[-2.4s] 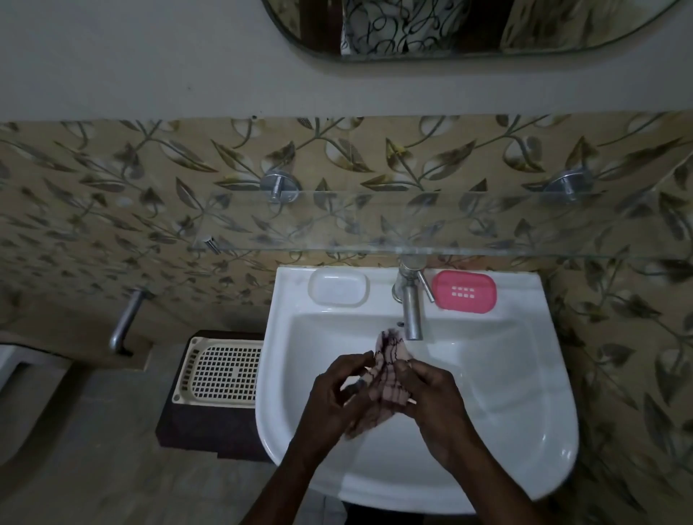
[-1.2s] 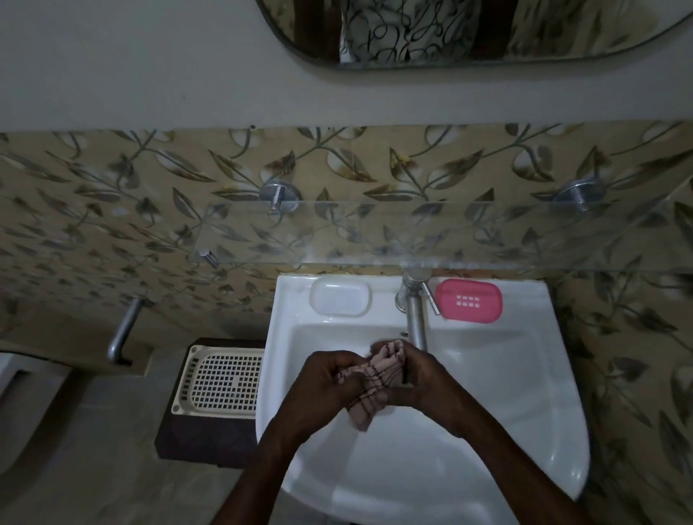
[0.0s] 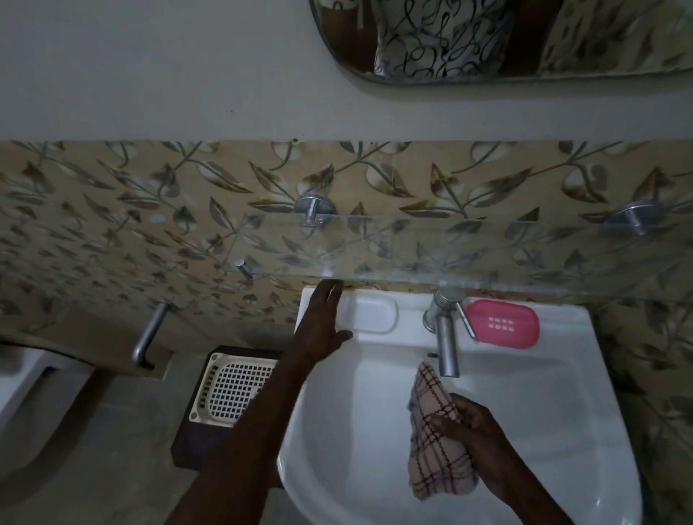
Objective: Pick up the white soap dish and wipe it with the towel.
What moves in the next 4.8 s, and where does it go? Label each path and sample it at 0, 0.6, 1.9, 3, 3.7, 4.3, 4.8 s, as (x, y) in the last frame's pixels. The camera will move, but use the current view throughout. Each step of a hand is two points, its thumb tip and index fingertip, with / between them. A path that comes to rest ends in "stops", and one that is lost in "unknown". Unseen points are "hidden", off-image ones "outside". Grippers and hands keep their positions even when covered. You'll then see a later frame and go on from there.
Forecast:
pink plaid towel: (436, 438) (476, 450) (506, 453) (467, 443) (412, 429) (417, 415) (435, 464)
white soap dish lid: (366, 314) (393, 371) (401, 396) (406, 416) (409, 415) (404, 428) (414, 404)
left hand: (350, 334)/(336, 282) (392, 405)/(370, 352) (393, 355)/(384, 344) (385, 378)/(404, 383) (390, 372)/(423, 391) (393, 372)/(418, 395) (397, 368)/(412, 375)
right hand: (430, 421)/(424, 404) (470, 432)/(469, 416) (506, 434)/(505, 418) (478, 431)/(473, 412) (415, 459)/(393, 422) (427, 431)/(409, 431) (423, 435)/(403, 439)

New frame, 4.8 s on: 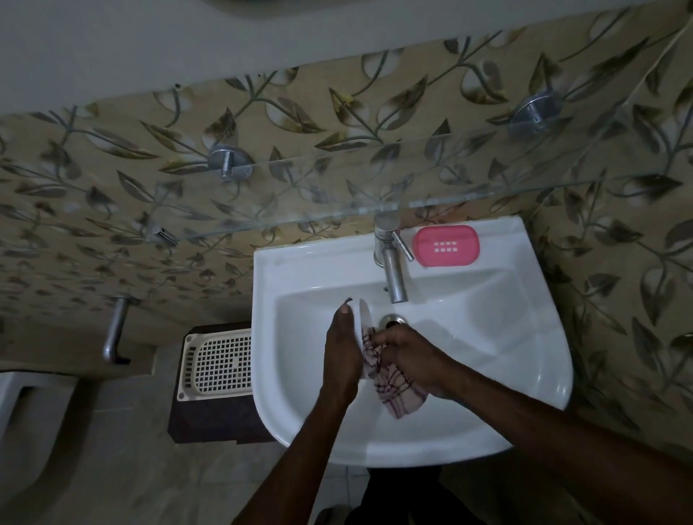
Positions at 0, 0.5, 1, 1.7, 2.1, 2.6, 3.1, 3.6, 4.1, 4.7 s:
pink plaid towel: (392, 379) (391, 347) (364, 383) (401, 370) (393, 289) (363, 350) (363, 369) (385, 332) (376, 339) (389, 335)
white soap dish lid: (361, 330) (363, 330) (360, 335) (359, 346) (360, 374) (371, 397) (364, 409) (368, 334) (351, 332) (375, 335)
left hand: (346, 304)/(366, 309) (337, 316)/(352, 299) (358, 314)/(371, 329) (363, 332)/(370, 324) (351, 375)/(364, 373) (367, 363)/(374, 365) (370, 363)/(373, 374) (362, 349)/(373, 344) (352, 326)/(339, 294) (352, 350)/(361, 320)
right hand: (380, 358)/(360, 364) (365, 338)/(360, 328) (367, 368)/(345, 360) (407, 331)/(394, 319) (398, 309)/(385, 291) (378, 339)/(366, 307) (380, 361)/(374, 342) (385, 327)/(389, 332) (401, 338)/(389, 321) (405, 333)/(398, 342)

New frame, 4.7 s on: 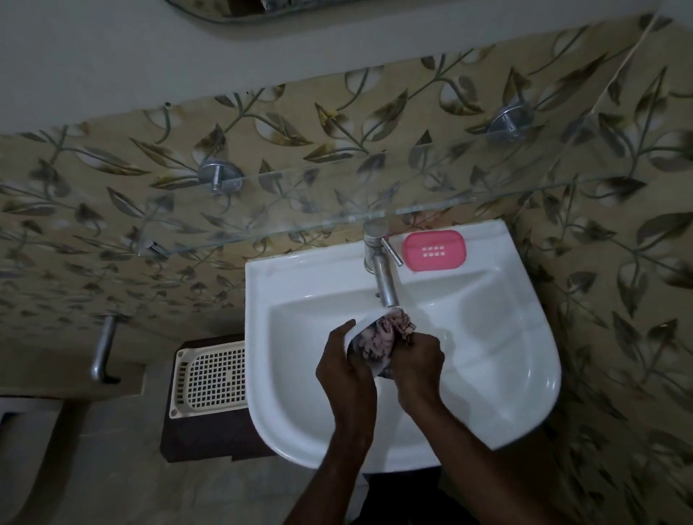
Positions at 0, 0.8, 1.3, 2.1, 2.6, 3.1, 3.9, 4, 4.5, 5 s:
pink plaid towel: (381, 338) (370, 330) (364, 346) (374, 353) (379, 360) (391, 370) (363, 370) (376, 363) (374, 316) (401, 346)
white soap dish lid: (368, 338) (365, 355) (333, 333) (359, 323) (357, 327) (361, 324) (330, 325) (327, 325) (288, 359) (329, 382)
left hand: (346, 354)/(353, 324) (346, 325)/(356, 299) (323, 332)/(325, 312) (354, 317)/(354, 298) (378, 317)/(356, 322) (360, 311)/(355, 305) (300, 302)/(333, 299) (298, 299)/(333, 298) (295, 334)/(325, 315) (339, 353)/(374, 352)
right hand: (397, 335)/(390, 345) (387, 329)/(382, 333) (374, 354)/(366, 349) (389, 358)/(370, 335) (389, 331)/(369, 324) (390, 338)/(373, 316) (367, 346)/(346, 322) (385, 342)/(363, 317) (376, 291)/(367, 278) (388, 324)/(375, 306)

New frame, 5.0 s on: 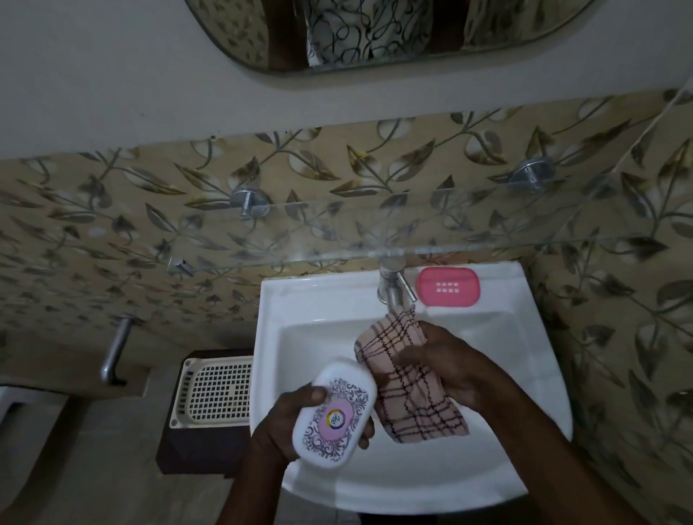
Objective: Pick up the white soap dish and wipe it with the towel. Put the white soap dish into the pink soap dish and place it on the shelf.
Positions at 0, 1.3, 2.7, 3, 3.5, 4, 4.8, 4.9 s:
pink plaid towel: (409, 384) (343, 337) (336, 294) stops
white soap dish lid: (335, 415) (291, 376) (401, 382) (460, 283) (439, 286) (459, 315) (418, 320) (411, 314)
pink soap dish: (447, 287) (447, 287) (447, 287) (447, 287) (447, 287) (449, 337) (411, 343) (399, 333)
left hand: (347, 387)/(381, 388) (284, 371)/(314, 356) (369, 362)/(418, 372) (369, 376)/(403, 379) (375, 396)/(406, 400) (458, 360)/(444, 334) (407, 327)/(415, 308) (399, 317)/(406, 301)
right hand: (398, 361)/(386, 341) (364, 320)/(346, 326) (389, 406)/(395, 364) (463, 315)/(471, 269) (451, 315)/(442, 268) (451, 358)/(452, 288) (403, 365)/(411, 272) (394, 366)/(405, 267)

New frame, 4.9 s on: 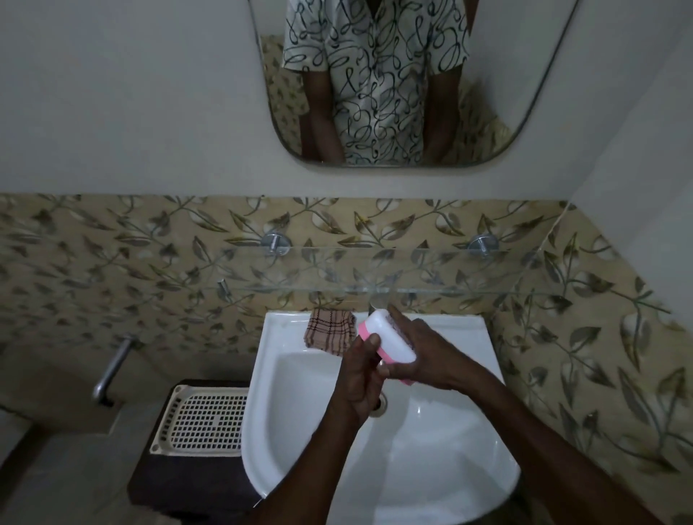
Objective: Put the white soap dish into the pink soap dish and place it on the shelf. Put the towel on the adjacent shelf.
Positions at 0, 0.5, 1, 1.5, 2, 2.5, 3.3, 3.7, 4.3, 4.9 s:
pink plaid towel: (330, 330) (330, 330) (330, 330) (330, 330) (330, 330) (340, 332) (354, 340) (355, 354) (338, 385) (179, 403)
white soap dish lid: (391, 337) (384, 336) (393, 324) (390, 252) (389, 253) (389, 253) (389, 253) (389, 253) (389, 253) hidden
pink soap dish: (381, 351) (380, 351) (391, 352) (389, 277) (387, 276) (387, 276) (387, 276) (387, 276) (387, 276) hidden
left hand: (382, 337)/(388, 329) (368, 310)/(379, 313) (372, 322)/(374, 321) (382, 250)/(363, 262) (296, 307)/(308, 329) (333, 327)/(318, 324) (368, 363)/(348, 328) (334, 358)/(345, 351) (299, 382)/(311, 380) (146, 407)/(151, 402)
right hand: (376, 373)/(389, 302) (399, 371)/(378, 295) (414, 321)/(413, 333) (407, 244)/(417, 261) (430, 288)/(429, 301) (371, 394)/(362, 383) (361, 332)/(347, 333) (389, 323)/(370, 332) (374, 358)/(369, 364) (218, 398)/(226, 390)

